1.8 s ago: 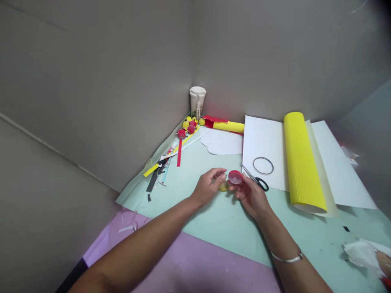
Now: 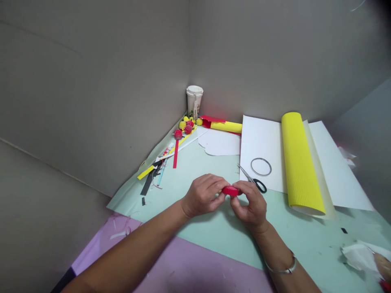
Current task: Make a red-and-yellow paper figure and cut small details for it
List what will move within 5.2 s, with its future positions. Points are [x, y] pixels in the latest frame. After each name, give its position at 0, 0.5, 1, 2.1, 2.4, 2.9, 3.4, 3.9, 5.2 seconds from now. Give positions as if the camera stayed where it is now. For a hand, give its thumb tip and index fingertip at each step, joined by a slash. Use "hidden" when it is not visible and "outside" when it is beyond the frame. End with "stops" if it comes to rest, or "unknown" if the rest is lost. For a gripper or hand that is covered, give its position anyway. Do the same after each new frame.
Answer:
red paper coil: [231, 191] [231, 191] [231, 190] [229, 187] [229, 187] [230, 184] [228, 183] stops
left hand: [222, 193]/[231, 187] [223, 193]/[231, 186] [223, 192]/[231, 186] [223, 190]/[232, 182] [223, 190]/[232, 182] [226, 190]/[231, 177] [222, 187]/[229, 178] [222, 187]/[230, 177] [223, 186]/[227, 174]
right hand: [236, 195]/[232, 187] [235, 194]/[232, 187] [235, 194]/[232, 186] [234, 191]/[232, 184] [234, 191]/[232, 184] [235, 190]/[234, 181] [232, 189]/[230, 181] stops

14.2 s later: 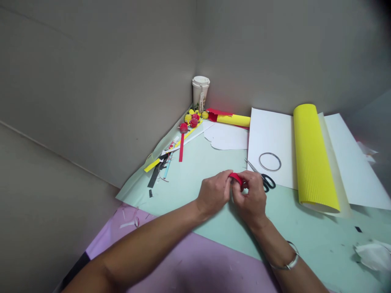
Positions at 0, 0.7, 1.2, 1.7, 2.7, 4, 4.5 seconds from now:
left hand: [229, 180]/[233, 173] [229, 179]/[233, 172] [231, 179]/[233, 174] [228, 178]/[232, 172] [235, 177]/[238, 174] [232, 171]/[230, 169] [233, 177]/[233, 168]
right hand: [238, 180]/[237, 177] [238, 181]/[237, 177] [239, 180]/[240, 175] [236, 182]/[238, 175] [231, 186]/[236, 170] [232, 180]/[238, 167] [236, 179]/[232, 172]

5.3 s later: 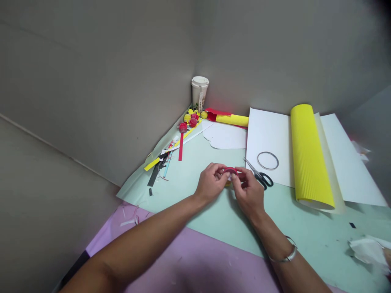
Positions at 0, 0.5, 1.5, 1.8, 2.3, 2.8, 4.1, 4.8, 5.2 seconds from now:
left hand: [229, 174]/[229, 171] [236, 180]/[236, 167] [235, 182]/[232, 166] [234, 181]/[231, 166] [233, 181]/[231, 166] [234, 181]/[230, 166] [233, 180]/[230, 166] stops
right hand: [234, 176]/[234, 170] [238, 171]/[234, 172] [239, 173]/[234, 176] [239, 172]/[235, 177] [237, 173]/[234, 180] [238, 172]/[234, 176] [237, 173]/[235, 183] [232, 177]/[233, 168] [233, 177]/[233, 169]

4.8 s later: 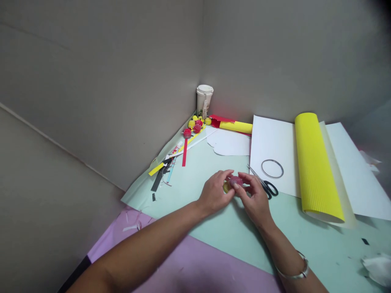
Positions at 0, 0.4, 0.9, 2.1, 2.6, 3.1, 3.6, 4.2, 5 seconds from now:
red paper coil: [235, 181] [235, 182] [236, 180] [219, 171] stops
yellow paper coil: [227, 187] [227, 187] [227, 187] [227, 187] [230, 188] [236, 179] [236, 180] [235, 181] [236, 183]
left hand: [235, 189]/[235, 172] [235, 189]/[235, 172] [237, 190]/[237, 174] [222, 175]/[220, 166] [215, 174]/[218, 162] [231, 186]/[236, 176] [234, 182]/[233, 176] [234, 186]/[234, 180] [236, 187]/[235, 182]
right hand: [236, 184]/[238, 175] [238, 184]/[237, 176] [241, 180]/[239, 174] [233, 187]/[234, 177] [229, 193]/[230, 178] [240, 183]/[235, 181] [240, 182]/[236, 181] [237, 185]/[236, 183] [236, 186]/[236, 185]

